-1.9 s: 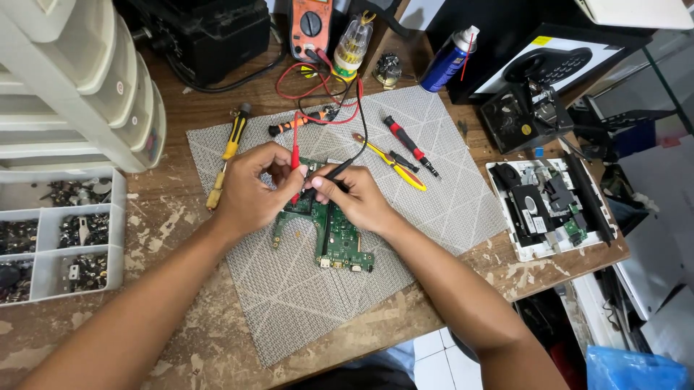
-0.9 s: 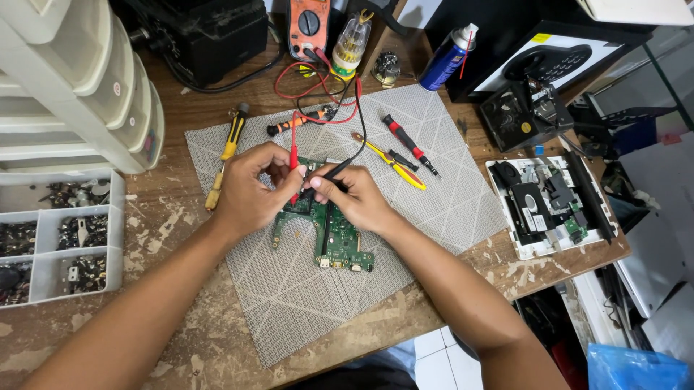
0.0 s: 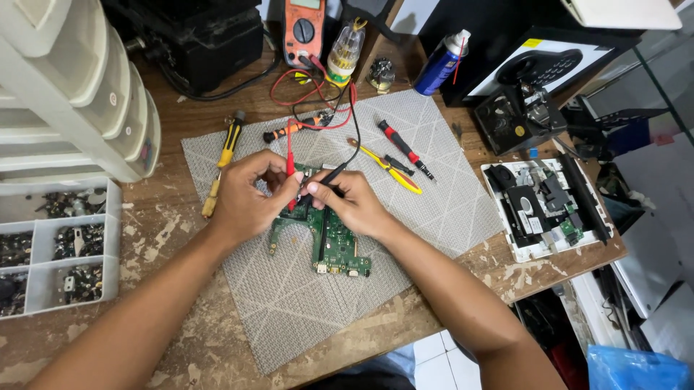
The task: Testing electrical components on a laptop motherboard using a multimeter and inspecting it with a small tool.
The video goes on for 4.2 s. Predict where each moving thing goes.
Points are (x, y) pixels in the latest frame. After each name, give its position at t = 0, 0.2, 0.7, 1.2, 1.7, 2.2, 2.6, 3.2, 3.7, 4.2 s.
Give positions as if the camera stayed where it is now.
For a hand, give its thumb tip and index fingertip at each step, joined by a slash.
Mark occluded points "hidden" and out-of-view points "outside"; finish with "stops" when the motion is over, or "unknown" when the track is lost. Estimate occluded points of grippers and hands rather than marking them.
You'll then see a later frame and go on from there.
red multimeter probe: (291, 174) (289, 172) (275, 157) (277, 163) (285, 166) stops
black multimeter probe: (326, 180) (331, 177) (346, 171) (336, 181) stops
left hand: (299, 178)/(295, 181) (296, 175)/(292, 175) (273, 155)/(276, 149) (277, 160)/(276, 154) (289, 166)/(285, 161) (289, 165)/(285, 162) (289, 165)/(287, 164) (288, 164)/(287, 163) (285, 163)/(283, 163) (293, 168)/(288, 166)
right hand: (310, 184)/(304, 193) (313, 181)/(305, 190) (323, 179)/(320, 172) (318, 184)/(316, 184) (314, 189)/(313, 188) (311, 189)/(312, 189) stops

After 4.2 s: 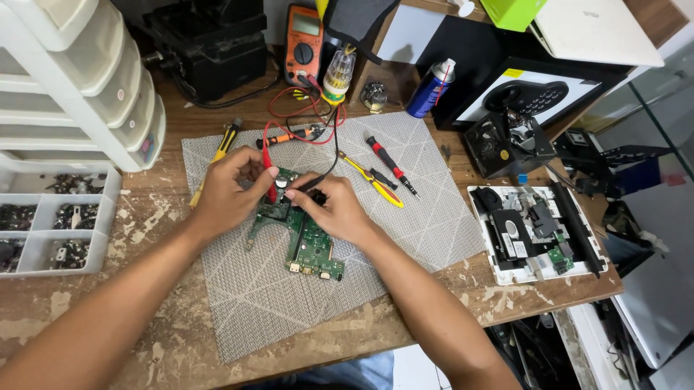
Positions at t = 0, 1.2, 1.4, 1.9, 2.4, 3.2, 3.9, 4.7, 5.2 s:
black multimeter probe: (307, 186) (306, 187) (305, 187) (312, 182) (327, 167) (332, 155) (333, 163) (337, 162) (334, 167)
right hand: (287, 192)/(284, 193) (288, 193)/(285, 195) (288, 194)/(285, 195) (295, 188)/(293, 189) (311, 172)/(311, 170) (325, 159)/(322, 151) (331, 158)/(324, 162) (337, 153)/(331, 160) (331, 162)/(326, 167)

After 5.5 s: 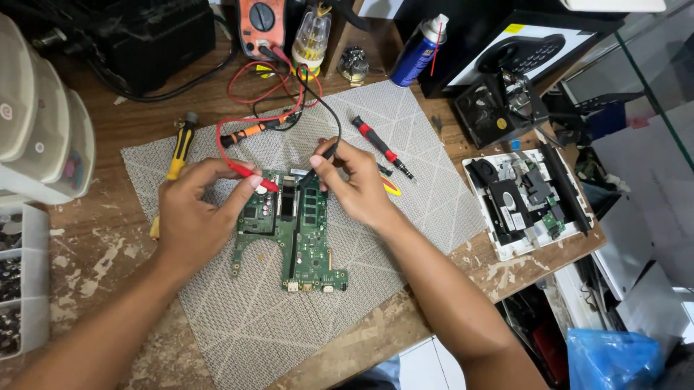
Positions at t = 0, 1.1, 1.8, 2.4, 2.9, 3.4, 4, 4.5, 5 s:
red multimeter probe: (252, 175) (239, 129) (242, 51) (237, 64) stops
green laptop motherboard: (288, 227) (288, 227) (288, 227) (291, 227) (290, 212) (286, 209) (275, 178) (264, 176) (263, 174)
left hand: (259, 179)/(253, 170) (253, 132)/(245, 121) (255, 78)/(234, 29) (287, 244)/(282, 167) (283, 203)/(275, 194) (276, 195)/(270, 191) (248, 184)/(235, 171) (261, 190)/(231, 173) (267, 185)/(235, 172)
right hand: (315, 162)/(313, 167) (308, 168)/(299, 147) (315, 164)/(308, 156) (311, 181)/(308, 171) (314, 164)/(311, 140) (316, 169)/(316, 132) (314, 172)/(309, 146) (314, 186)/(315, 166) (312, 181)/(313, 162)

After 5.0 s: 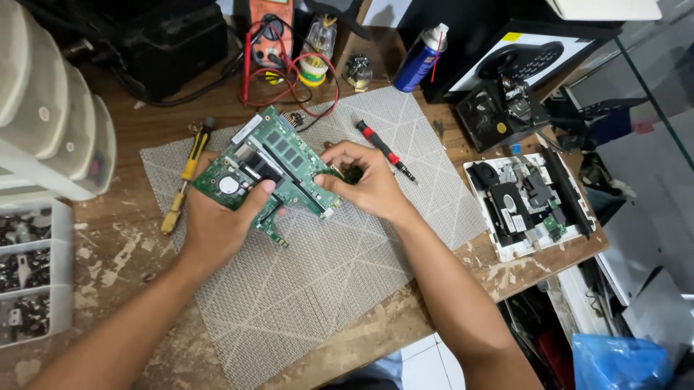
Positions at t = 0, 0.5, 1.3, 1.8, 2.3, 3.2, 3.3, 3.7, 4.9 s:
green laptop motherboard: (270, 173) (265, 173) (272, 187) (272, 184) (277, 191) (287, 208) stops
small yellow-handled brush: (394, 189) (394, 189) (363, 166) (351, 157) (339, 163) (354, 153) (348, 161) (352, 158) (344, 163)
left hand: (274, 184)/(244, 171) (278, 197)/(257, 170) (274, 196)/(257, 164) (273, 194)/(255, 171) (275, 197)/(270, 176) (283, 215)/(286, 178) (280, 211)/(283, 178) (290, 213)/(290, 187) (294, 206)/(292, 191)
right hand: (316, 181)/(318, 163) (306, 182)/(312, 169) (357, 164)/(369, 161) (343, 161)/(342, 162) (329, 164)/(345, 169) (351, 148)/(351, 166) (343, 157)/(346, 171) (342, 154)/(350, 168) (333, 163)/(353, 168)

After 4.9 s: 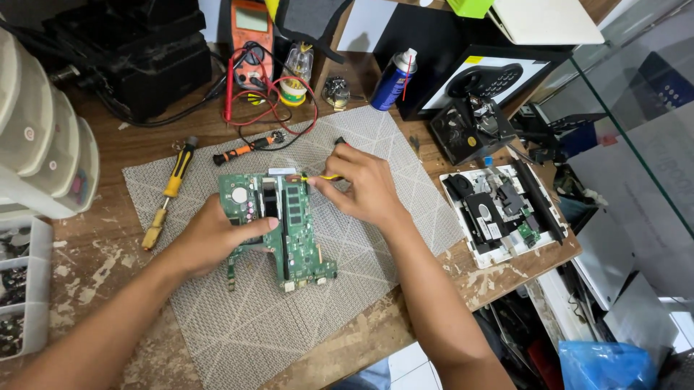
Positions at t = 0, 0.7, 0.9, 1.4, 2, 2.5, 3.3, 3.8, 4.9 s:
small yellow-handled brush: (323, 178) (317, 182) (308, 176) (302, 184) (299, 190) (299, 192) (297, 198) (293, 204) (301, 209)
left hand: (276, 221)/(274, 207) (279, 222)/(279, 203) (277, 216)/(277, 197) (280, 226)/(281, 201) (276, 228)/(281, 204) (277, 227)/(284, 202) (272, 220)/(275, 201) (253, 206)/(262, 204) (249, 194)/(260, 196)
right hand: (312, 179)/(332, 183) (305, 182)/(324, 187) (304, 177)/(319, 185) (292, 185)/(305, 186) (289, 191)/(307, 196) (290, 191)/(309, 195) (284, 195)/(303, 200) (285, 206)/(303, 212) (289, 210)/(304, 212)

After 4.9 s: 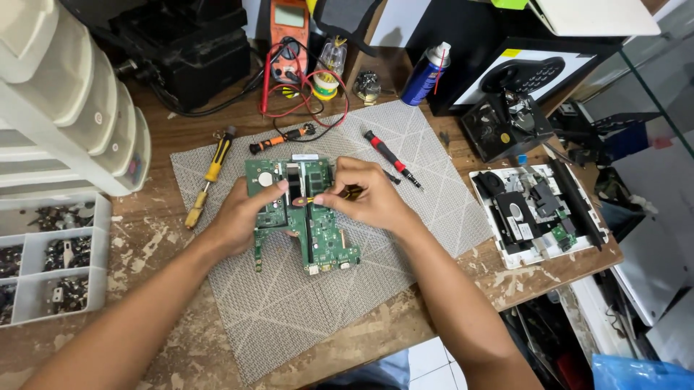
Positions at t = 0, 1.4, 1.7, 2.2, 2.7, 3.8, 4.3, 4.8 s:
small yellow-handled brush: (330, 197) (323, 190) (321, 185) (320, 192) (321, 200) (329, 200) (321, 195) (357, 148)
left hand: (281, 181)/(291, 184) (285, 209)/(294, 192) (292, 206)/(301, 189) (280, 180)/(294, 188) (272, 175)/(286, 187) (274, 169)/(287, 185) (274, 161)/(289, 177) (300, 186)/(295, 185)
right hand: (318, 198)/(332, 200) (311, 189)/(333, 192) (310, 186)/(328, 191) (308, 191)/(327, 194) (308, 203)/(328, 205) (319, 200)/(336, 202) (310, 196)/(332, 199) (349, 146)/(359, 146)

